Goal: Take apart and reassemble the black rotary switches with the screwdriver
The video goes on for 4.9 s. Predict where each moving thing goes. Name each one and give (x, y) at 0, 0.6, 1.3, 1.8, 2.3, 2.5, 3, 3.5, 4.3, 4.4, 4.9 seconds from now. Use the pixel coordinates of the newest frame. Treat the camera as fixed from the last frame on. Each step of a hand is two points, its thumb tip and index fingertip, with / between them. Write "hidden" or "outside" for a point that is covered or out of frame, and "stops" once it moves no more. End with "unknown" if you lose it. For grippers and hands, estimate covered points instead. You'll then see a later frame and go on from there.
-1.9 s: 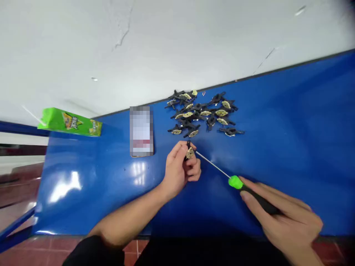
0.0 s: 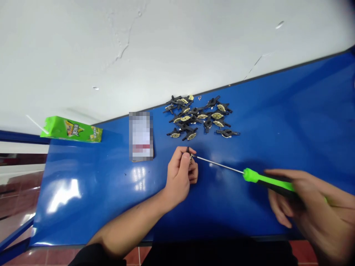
green and black screwdriver: (252, 176) (247, 187) (243, 188) (243, 183) (243, 178) (241, 178) (240, 174) (242, 165) (246, 151) stops
black rotary switch housing: (189, 154) (184, 156) (184, 156) (185, 154) (184, 154) (183, 154) (181, 152) (178, 151) (178, 156) (180, 158) (197, 180)
brass-colored switch cover plate: (191, 157) (187, 157) (186, 157) (187, 154) (187, 156) (185, 155) (183, 154) (180, 152) (180, 157) (181, 160) (200, 184)
left hand: (191, 149)/(193, 156) (183, 144)/(189, 154) (183, 145)/(188, 155) (185, 145)/(187, 154) (185, 144)/(186, 153) (184, 142)/(186, 152) (183, 140)/(185, 151) (176, 143)/(182, 149) (176, 145)/(182, 153) (178, 148)/(184, 157) (197, 166)/(198, 176)
right hand: (284, 178)/(265, 168) (262, 190)/(257, 186) (259, 190)/(252, 187) unknown

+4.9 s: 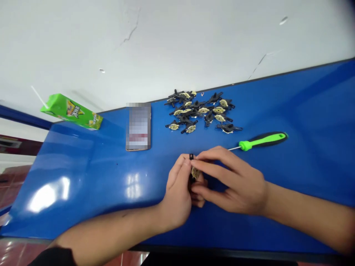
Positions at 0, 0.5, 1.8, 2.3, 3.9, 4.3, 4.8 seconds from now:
black rotary switch housing: (192, 169) (202, 169) (199, 171) (199, 165) (199, 166) (195, 162) (192, 159)
brass-colored switch cover plate: (196, 173) (207, 172) (207, 161) (211, 165) stops
black switch rotor shaft: hidden hidden (201, 172) (200, 166) (208, 168) (207, 167) (200, 160)
small copper contact clip: hidden hidden (202, 172) (202, 166) (212, 168) (211, 167) (212, 159)
left hand: (194, 151)/(194, 168) (199, 156)/(206, 173) (200, 151)/(203, 182) (206, 147)/(204, 169) (205, 150)/(201, 170) (207, 154)/(201, 168) (203, 147)/(191, 173)
right hand: (199, 183)/(194, 163) (212, 171)/(207, 171) (220, 162)/(205, 170) (219, 159)/(208, 158) (215, 166)/(206, 165) unknown

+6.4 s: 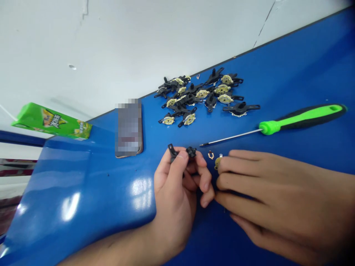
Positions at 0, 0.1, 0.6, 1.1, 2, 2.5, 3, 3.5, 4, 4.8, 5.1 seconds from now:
black rotary switch housing: (176, 157) (176, 158) (182, 162) (186, 167) (197, 172) (214, 166) (195, 158) (193, 158) (186, 156) (184, 152) (187, 149)
black switch rotor shaft: (191, 152) (192, 152) (206, 152) (215, 156) (220, 165) (222, 164) (196, 159) (193, 158) (186, 156) (184, 153) (187, 149)
left hand: (189, 145)/(191, 158) (189, 145)/(192, 159) (210, 151)/(203, 168) (217, 149)/(206, 170) (202, 148)/(207, 163) (224, 160)/(230, 148) (201, 151)/(214, 145) (201, 155)/(209, 151) (190, 153)/(201, 148) (189, 146)/(195, 143) (193, 145)/(198, 143)
right hand: (223, 215)/(222, 206) (224, 217)/(223, 211) (232, 167)/(222, 187) (232, 164)/(227, 171) (233, 164)/(213, 158) unknown

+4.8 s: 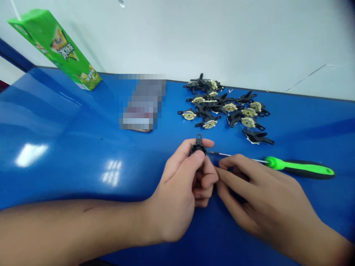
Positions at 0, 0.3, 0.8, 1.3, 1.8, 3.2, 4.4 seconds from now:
black rotary switch housing: (198, 150) (203, 148) (215, 163) (223, 173) (224, 175) (210, 160) (206, 156)
brass-colored switch cover plate: (234, 176) (234, 176) (234, 176) (234, 176) (234, 176) (234, 176) (230, 190)
black switch rotor shaft: (198, 151) (203, 149) (217, 165) (225, 175) (225, 176) (211, 161) hidden
small copper contact clip: hidden hidden (235, 172) (230, 176) (230, 177) (213, 160) (211, 154)
left hand: (209, 147)/(213, 147) (214, 147)/(217, 148) (232, 169)/(237, 177) (238, 181)/(247, 185) (235, 180)/(260, 205) (220, 161)/(228, 156) (219, 152)/(224, 152)
right hand: (223, 175)/(215, 180) (225, 172)/(218, 177) (240, 168)/(234, 173) (231, 167)/(236, 175) (232, 173)/(235, 177) (257, 173)/(239, 173) (234, 191)/(229, 192)

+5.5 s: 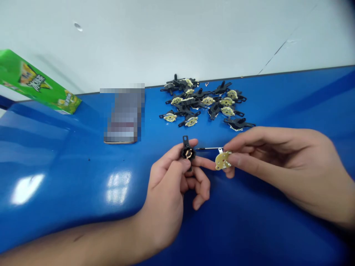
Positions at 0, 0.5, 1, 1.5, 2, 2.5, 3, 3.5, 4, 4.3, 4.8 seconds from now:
black rotary switch housing: (188, 154) (188, 153) (191, 154) (196, 157) (204, 163) (206, 162) (208, 163) (213, 166) stops
brass-colored switch cover plate: (223, 160) (219, 159) (216, 158) (222, 167) (221, 170) (220, 171) (218, 168) (220, 173) (221, 169) stops
black switch rotor shaft: (189, 154) (189, 153) (192, 154) (197, 157) (204, 164) (207, 163) hidden hidden hidden hidden hidden
small copper contact clip: (189, 154) (189, 153) (193, 154) (198, 157) (204, 164) (207, 163) (210, 164) (214, 167) (215, 166) hidden hidden
left hand: (192, 156)/(200, 142) (194, 153)/(200, 141) (196, 154)/(205, 144) (203, 153)/(214, 148) (207, 161)/(219, 157) (209, 161)/(219, 157) (212, 165)/(225, 159) (215, 167)/(230, 157) (213, 166)/(230, 160) (214, 167)/(228, 161) (215, 170)/(229, 158)

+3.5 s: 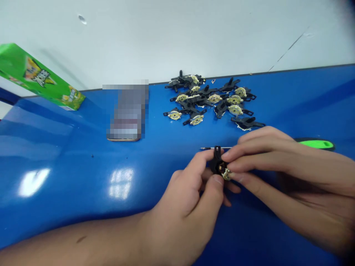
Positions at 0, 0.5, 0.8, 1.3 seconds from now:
right hand: (234, 163)/(231, 172) (228, 159)/(233, 167) (226, 161)/(229, 165) (226, 158)/(228, 163)

